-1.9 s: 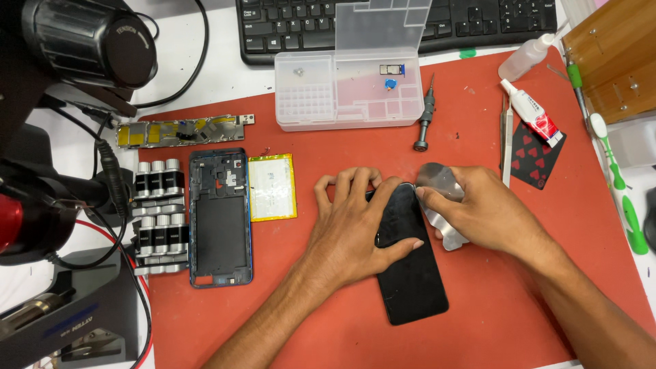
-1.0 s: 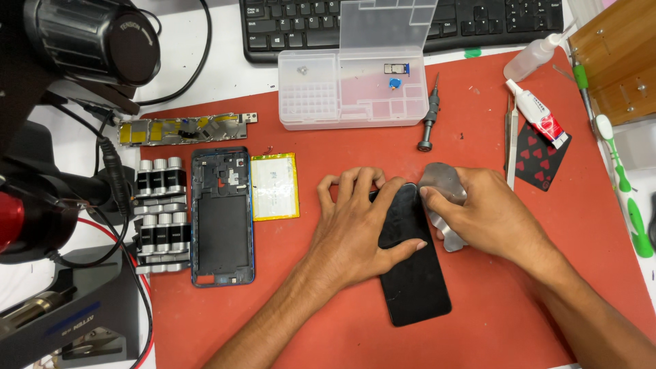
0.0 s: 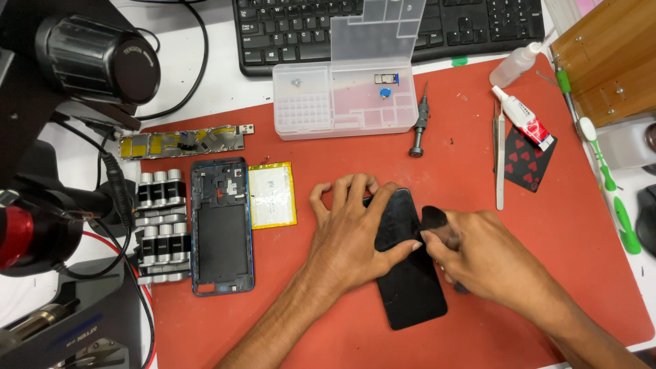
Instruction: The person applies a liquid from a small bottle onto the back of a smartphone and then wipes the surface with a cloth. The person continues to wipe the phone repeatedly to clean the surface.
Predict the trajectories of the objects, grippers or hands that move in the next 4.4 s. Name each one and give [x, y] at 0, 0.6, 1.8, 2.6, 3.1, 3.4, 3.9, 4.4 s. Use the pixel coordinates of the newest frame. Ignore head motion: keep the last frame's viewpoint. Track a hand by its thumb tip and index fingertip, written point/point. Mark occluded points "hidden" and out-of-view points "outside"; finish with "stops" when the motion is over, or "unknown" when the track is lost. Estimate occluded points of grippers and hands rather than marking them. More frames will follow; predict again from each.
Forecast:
thin metal pry card: [442, 244] [455, 226] [433, 218] [454, 280] [487, 251] [486, 221] [484, 203] [466, 190]
left hand: [416, 246]/[393, 192] [418, 247]/[396, 191] [415, 247]/[393, 191] [415, 247]/[394, 192] [432, 263]/[398, 190] [426, 336]/[415, 195] [406, 333]/[414, 192] [407, 333]/[402, 191]
right hand: [428, 234]/[454, 255] [434, 211]/[447, 236] [423, 210]/[442, 226] [439, 271]/[458, 292] [465, 235]/[459, 238] [465, 208]/[466, 214] [491, 201]/[464, 214] [447, 203]/[446, 208]

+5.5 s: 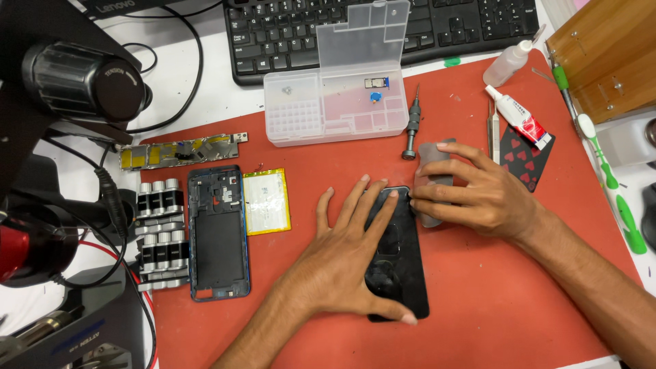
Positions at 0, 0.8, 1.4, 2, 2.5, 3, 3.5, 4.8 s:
thin metal pry card: [435, 182] [468, 187] [455, 197] [429, 193] [430, 191] [428, 191] [426, 191] [423, 202]
left hand: [413, 327]/[394, 194] [396, 246]/[369, 165] [407, 317]/[392, 188] [408, 322]/[384, 185] [406, 321]/[383, 183] [407, 320]/[382, 184] [406, 319]/[382, 184] [407, 315]/[383, 183]
right hand: [419, 202]/[416, 203] [448, 182]/[448, 185] [435, 187]/[435, 199] [407, 180]/[416, 200] [408, 180]/[411, 193] [406, 179]/[410, 193] [410, 182]/[421, 209] [413, 199]/[433, 219]

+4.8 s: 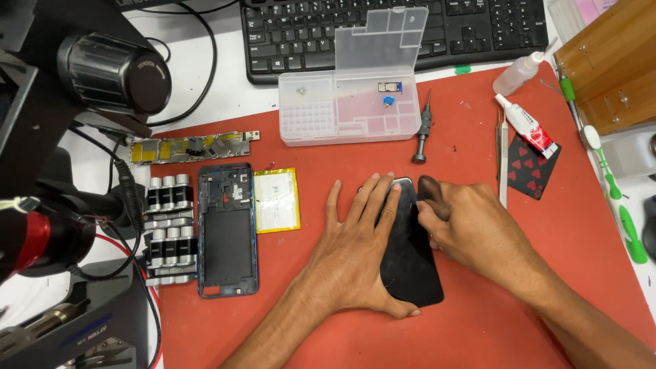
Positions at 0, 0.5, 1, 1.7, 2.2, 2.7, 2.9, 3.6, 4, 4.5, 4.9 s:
thin metal pry card: [435, 206] [452, 264] [469, 235] [440, 196] [434, 200] [450, 261] [455, 276] [465, 256] [459, 231] [462, 240] [466, 230]
right hand: [425, 203]/[445, 223] [442, 265]/[465, 288] [448, 225]/[462, 256] [418, 181]/[426, 208] [422, 192]/[427, 207] [438, 260]/[463, 285] [443, 276]/[469, 299] [431, 284]/[442, 258] [426, 246]/[444, 235] [435, 261]/[440, 229] [435, 247]/[447, 237]

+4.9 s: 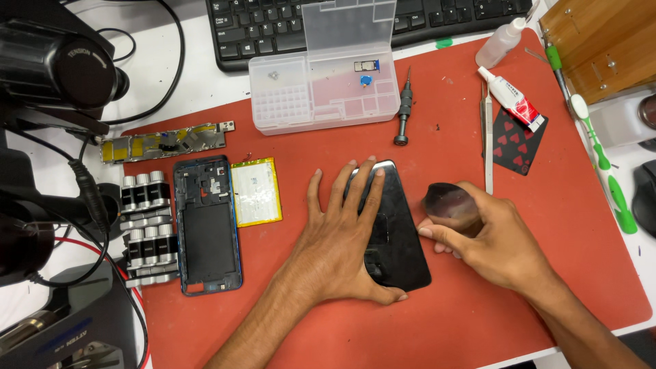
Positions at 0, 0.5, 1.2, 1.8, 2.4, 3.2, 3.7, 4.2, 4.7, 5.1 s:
thin metal pry card: [453, 210] [442, 211] [445, 224] [454, 198] [423, 176] [411, 176] [425, 218] [451, 276] [466, 258] [458, 241]
right hand: [422, 230]/[434, 218] [420, 219]/[430, 206] [424, 237]/[444, 227] [439, 186]/[441, 195] [406, 159]/[416, 183] [399, 172]/[397, 154] [418, 221]/[436, 240] [436, 282]/[473, 301] [431, 274]/[440, 241] [425, 258]/[438, 219]

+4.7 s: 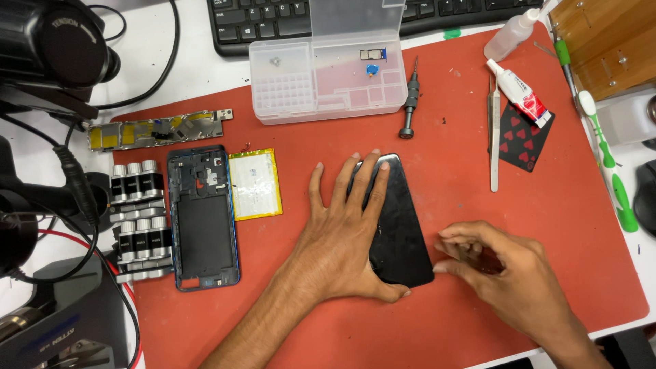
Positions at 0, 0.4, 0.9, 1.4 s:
thin metal pry card: [472, 255] [464, 238] [468, 221] [451, 182]
right hand: [435, 271]/[446, 237] [430, 254]/[444, 215] [437, 229]/[445, 203] [431, 177]/[429, 197]

